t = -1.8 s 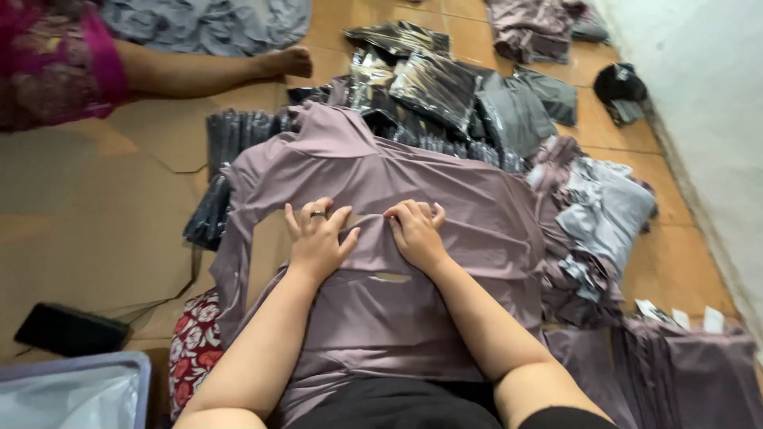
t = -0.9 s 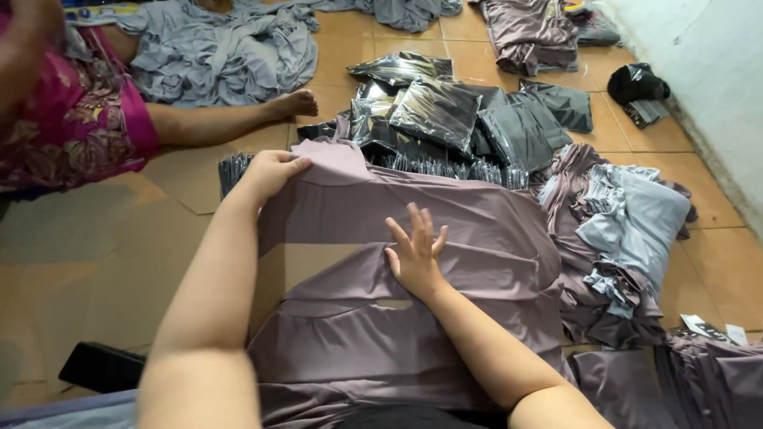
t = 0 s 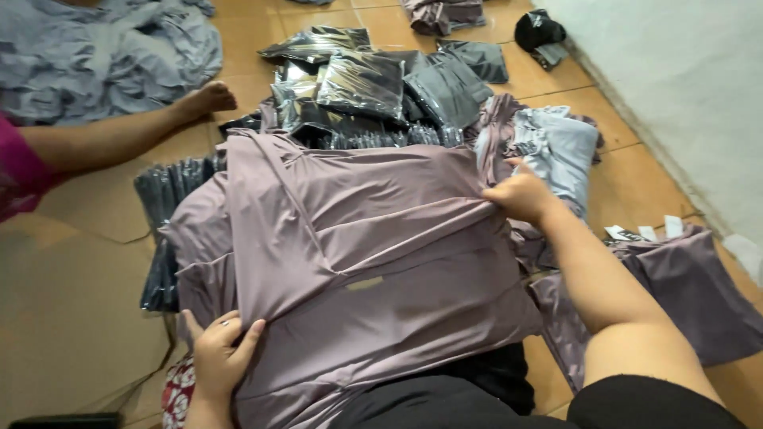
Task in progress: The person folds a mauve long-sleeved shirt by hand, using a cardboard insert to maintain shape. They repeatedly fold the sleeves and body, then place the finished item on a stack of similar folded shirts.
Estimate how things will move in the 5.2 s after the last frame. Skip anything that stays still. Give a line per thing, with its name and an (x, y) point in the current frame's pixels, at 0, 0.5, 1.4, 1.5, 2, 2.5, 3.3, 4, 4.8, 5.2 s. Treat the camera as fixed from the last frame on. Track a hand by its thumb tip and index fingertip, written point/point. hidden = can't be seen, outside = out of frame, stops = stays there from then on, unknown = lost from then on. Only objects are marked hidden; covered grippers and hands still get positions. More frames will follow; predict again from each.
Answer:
mauve long-sleeved shirt: (364, 274) (365, 274) (333, 271) (333, 275) (347, 291) (375, 298) (378, 265) (374, 264) (370, 263) (366, 262)
left hand: (260, 326)/(239, 348) (253, 329)/(235, 351) (258, 325)/(241, 347) (257, 324)/(246, 341) (260, 339)/(263, 323) (259, 305)/(257, 313) (388, 329)/(384, 274) stops
right hand: (507, 197)/(492, 201) (533, 246)/(539, 221) (284, 165)/(284, 166) (288, 141)/(288, 146) (652, 189)/(630, 188) (510, 247)/(508, 233) (496, 222)/(501, 207) (499, 229)/(491, 207) (517, 242)/(519, 234) (489, 246)/(484, 234)

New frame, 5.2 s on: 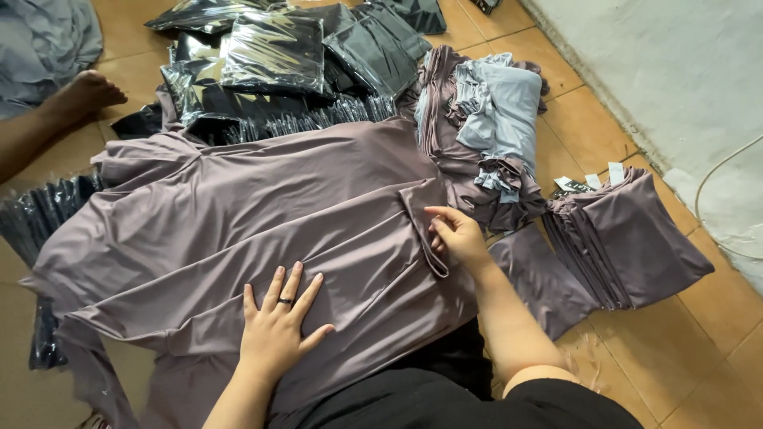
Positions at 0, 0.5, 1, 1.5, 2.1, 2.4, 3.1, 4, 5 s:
mauve long-sleeved shirt: (298, 262) (299, 260) (264, 304) (169, 413) (166, 406) (183, 384) (242, 338) (261, 301) (254, 316)
left hand: (331, 327)/(319, 278) (337, 313)/(328, 267) (402, 229)/(398, 224) (150, 365)/(154, 331) (128, 389)/(83, 365) (147, 371)/(112, 334) (236, 314)/(215, 282) (137, 328)/(99, 303) outside
right hand: (432, 223)/(425, 210) (428, 237)/(429, 215) (396, 286)/(394, 262) (358, 335)/(339, 317) (313, 281)/(314, 258) (311, 270)/(301, 255) (320, 256)/(307, 225) (356, 232)/(356, 205) (334, 262)/(332, 257)

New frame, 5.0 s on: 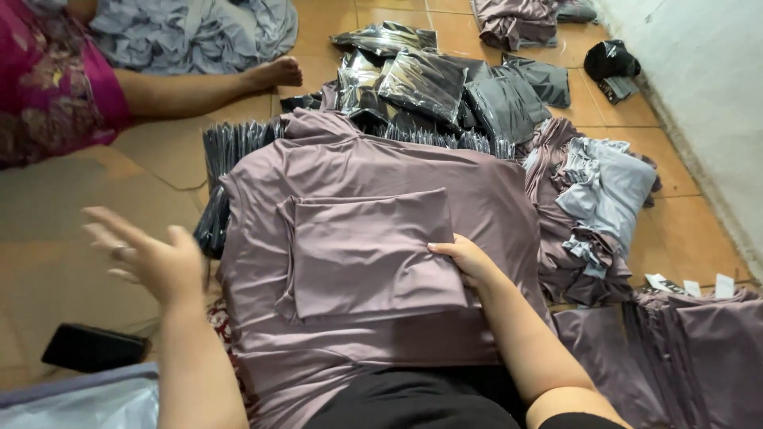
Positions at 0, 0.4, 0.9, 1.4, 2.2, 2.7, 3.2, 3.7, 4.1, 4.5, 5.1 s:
mauve long-sleeved shirt: (372, 254) (440, 248) (626, 330) (606, 368) (592, 330) stops
mauve long-sleeved shirt: (381, 173) (381, 173) (381, 173) (381, 173) (403, 238) (346, 258) (372, 259) stops
brown cardboard insert: hidden hidden hidden hidden hidden hidden hidden (92, 266) (92, 266) (92, 266) (112, 275)
left hand: (174, 233)/(101, 215) (287, 222)/(281, 193) (320, 228)/(322, 205) (325, 223)/(327, 206) (319, 252)/(301, 214) (243, 290)/(195, 271) (260, 248)/(248, 234) (163, 266)/(166, 265) (190, 285)/(154, 260) (187, 285)/(178, 276) (180, 282)/(188, 287)
right hand: (427, 248)/(424, 246) (486, 260)/(482, 265) (649, 379)/(648, 377) (628, 406)/(624, 413) (468, 217)/(473, 190) (473, 170)/(490, 152) (501, 223)/(512, 208) (500, 222)/(511, 207) (500, 218)/(510, 204) stops

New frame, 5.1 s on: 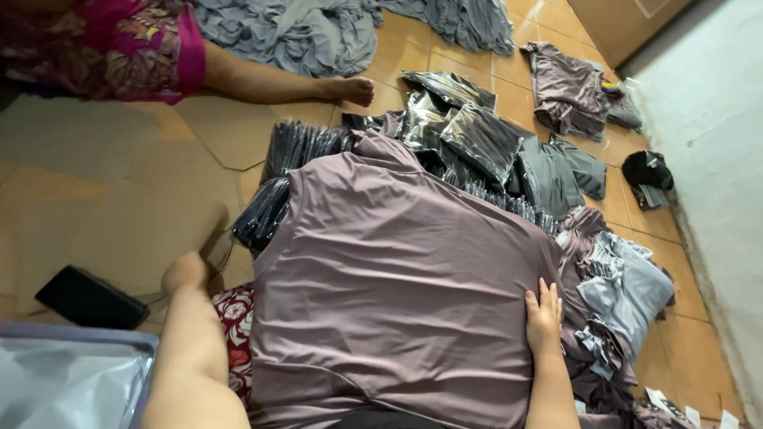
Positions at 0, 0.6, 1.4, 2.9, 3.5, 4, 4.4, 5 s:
mauve long-sleeved shirt: (399, 292) (399, 292) (451, 307) (426, 310) (426, 303) (434, 304) (433, 306) (450, 320)
brown cardboard insert: (155, 238) (370, 320) (373, 270) (358, 247) stops
left hand: (193, 259)/(198, 266) (248, 268)/(265, 272) (259, 304)/(245, 282) (266, 380)/(265, 372) (246, 390)/(238, 364) outside outside outside
right hand: (531, 291)/(542, 279) (463, 308)/(516, 274) (374, 313)/(356, 298) (334, 396)/(329, 337) (345, 339)/(347, 295) (345, 349)/(347, 296) (349, 364)/(346, 300) (492, 381)/(470, 356)

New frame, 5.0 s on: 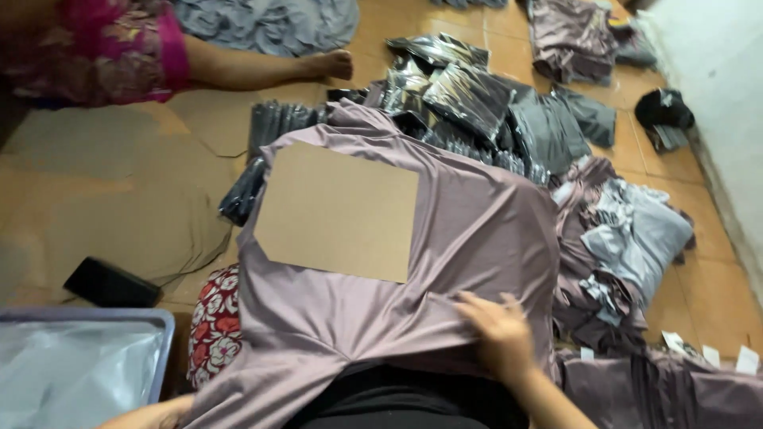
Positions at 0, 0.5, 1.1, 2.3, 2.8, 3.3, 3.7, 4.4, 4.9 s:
mauve long-sleeved shirt: (417, 268) (415, 270) (403, 247) (402, 260) (394, 290) (401, 288) (380, 277) (359, 271) (354, 263)
left hand: (230, 412)/(271, 388) (177, 396)/(214, 401) (305, 199)/(292, 171) (263, 224)/(256, 227) (256, 265)/(245, 257) (290, 219)/(280, 215) (333, 240)/(331, 218) (327, 229)/(320, 193) (326, 234)/(309, 187)
right hand: (481, 330)/(457, 307) (594, 341)/(581, 317) (566, 277)/(559, 273) (598, 284)/(595, 293) (561, 297)/(559, 295) (569, 280)/(568, 275) (506, 235)/(502, 219) (395, 203)/(395, 204) (362, 133)/(354, 143)

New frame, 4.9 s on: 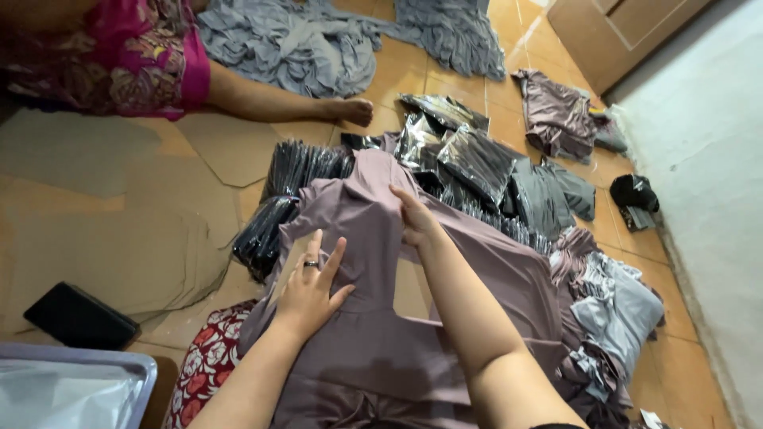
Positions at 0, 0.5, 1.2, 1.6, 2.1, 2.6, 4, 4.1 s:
mauve long-sleeved shirt: (376, 322) (387, 328) (413, 327) (420, 319) (416, 303) (412, 305) (423, 310) (428, 312)
left hand: (351, 288)/(344, 240) (332, 274)/(331, 232) (313, 272)/(330, 272) (320, 278)/(331, 279) (391, 267)/(392, 245) (392, 273)/(406, 247) (351, 156)/(339, 161) (366, 167)/(342, 170)
right hand: (393, 188)/(383, 196) (592, 98)/(579, 92) (610, 253)/(599, 259) (570, 338)/(549, 332) (436, 269)/(425, 262) (419, 260)/(413, 252) (419, 267)/(416, 263) (421, 266)/(417, 263)

